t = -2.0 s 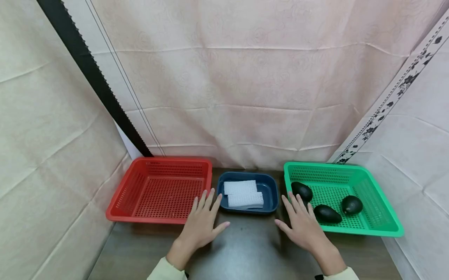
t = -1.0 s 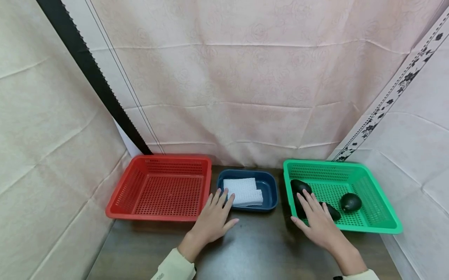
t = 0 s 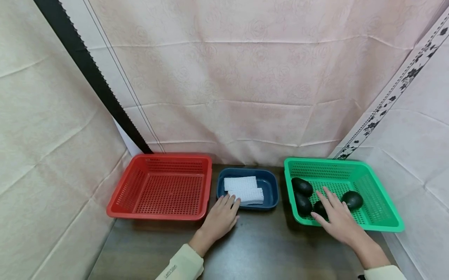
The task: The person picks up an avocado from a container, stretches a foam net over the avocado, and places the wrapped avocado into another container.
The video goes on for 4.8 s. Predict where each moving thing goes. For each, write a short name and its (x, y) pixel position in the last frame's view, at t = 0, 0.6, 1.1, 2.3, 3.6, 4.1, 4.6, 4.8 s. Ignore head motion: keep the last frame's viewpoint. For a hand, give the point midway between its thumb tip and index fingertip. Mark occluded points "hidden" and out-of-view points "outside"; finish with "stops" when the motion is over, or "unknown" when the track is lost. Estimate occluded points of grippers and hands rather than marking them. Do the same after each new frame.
dark green avocado: (352, 201) (352, 201) (352, 201) (352, 201) hidden hidden (340, 193) (335, 193)
right hand: (312, 201) (321, 198) (327, 196) (341, 201) unknown

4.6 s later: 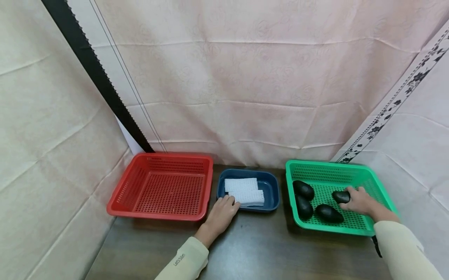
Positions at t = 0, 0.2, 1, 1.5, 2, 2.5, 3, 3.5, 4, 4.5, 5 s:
dark green avocado: (342, 197) (337, 197) (329, 196) (315, 202) (296, 207) (275, 220) (267, 230) (267, 232) stops
right hand: (341, 198) (334, 199) (323, 196) (308, 198) (289, 203) (268, 217) (261, 228) stops

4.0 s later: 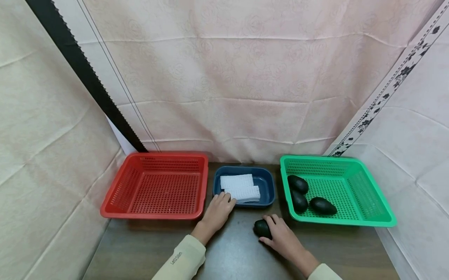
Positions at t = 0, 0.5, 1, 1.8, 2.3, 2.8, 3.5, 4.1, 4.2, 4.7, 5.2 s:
left hand: (232, 204) (232, 204) (232, 203) (232, 204) (232, 204) (232, 204) (235, 193) (237, 192) stops
right hand: (259, 228) (260, 228) (259, 226) (260, 227) (261, 225) (259, 217) (255, 203) (256, 197) (257, 197) (258, 195) (261, 189)

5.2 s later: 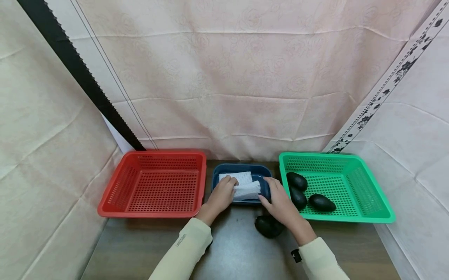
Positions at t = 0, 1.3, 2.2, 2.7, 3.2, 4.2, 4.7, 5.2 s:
white foam net sleeve: (246, 189) (251, 190) (253, 192) (256, 190) (253, 191) (251, 192) (255, 197) (251, 196)
left hand: (236, 188) (241, 189) (246, 189) (255, 188) (250, 184) (244, 181) (252, 188) (248, 183)
right hand: (260, 187) (259, 186) (259, 191) (257, 190) (260, 193) (262, 198) (260, 194) (259, 196)

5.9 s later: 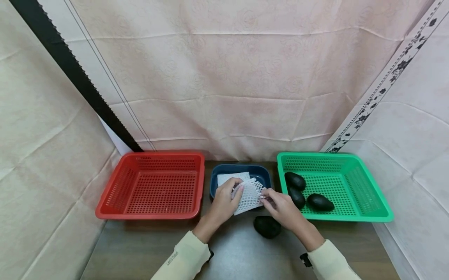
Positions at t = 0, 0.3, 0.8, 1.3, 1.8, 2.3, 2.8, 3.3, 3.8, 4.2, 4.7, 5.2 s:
dark green avocado: (267, 226) (267, 226) (267, 226) (267, 226) (267, 226) (267, 226) (266, 226) (267, 223) (267, 214) (273, 196) (276, 184) (269, 182)
white foam net sleeve: (249, 195) (250, 195) (249, 193) (247, 192) (243, 189) (241, 189) (240, 188) (238, 187) (239, 185) (240, 185) (242, 185) (245, 188)
left hand: (242, 185) (244, 187) (249, 192) (243, 192) (239, 190) (237, 190) (236, 189) (235, 188) (236, 186) (236, 186) (238, 186) (242, 189)
right hand: (258, 199) (258, 197) (256, 197) (261, 194) (262, 210) (262, 218) (263, 223) (263, 222) (263, 211) (271, 194) (276, 182) (268, 181)

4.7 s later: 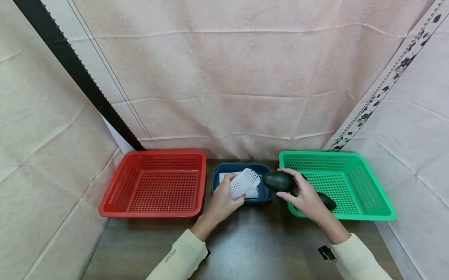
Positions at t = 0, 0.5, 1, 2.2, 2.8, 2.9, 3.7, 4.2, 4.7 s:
dark green avocado: (278, 182) (271, 181) (267, 186) (259, 193) (259, 195) (259, 195) (259, 190) (249, 191) (247, 193)
white foam net sleeve: (243, 184) (247, 187) (251, 190) (252, 194) (253, 195) (253, 195) (250, 190) stops
left hand: (239, 184) (244, 187) (247, 190) (252, 194) (253, 194) (253, 193) (244, 189) (247, 190) (249, 192)
right hand: (277, 180) (269, 180) (264, 185) (259, 192) (257, 194) (258, 193) (261, 188) (258, 187) (252, 189)

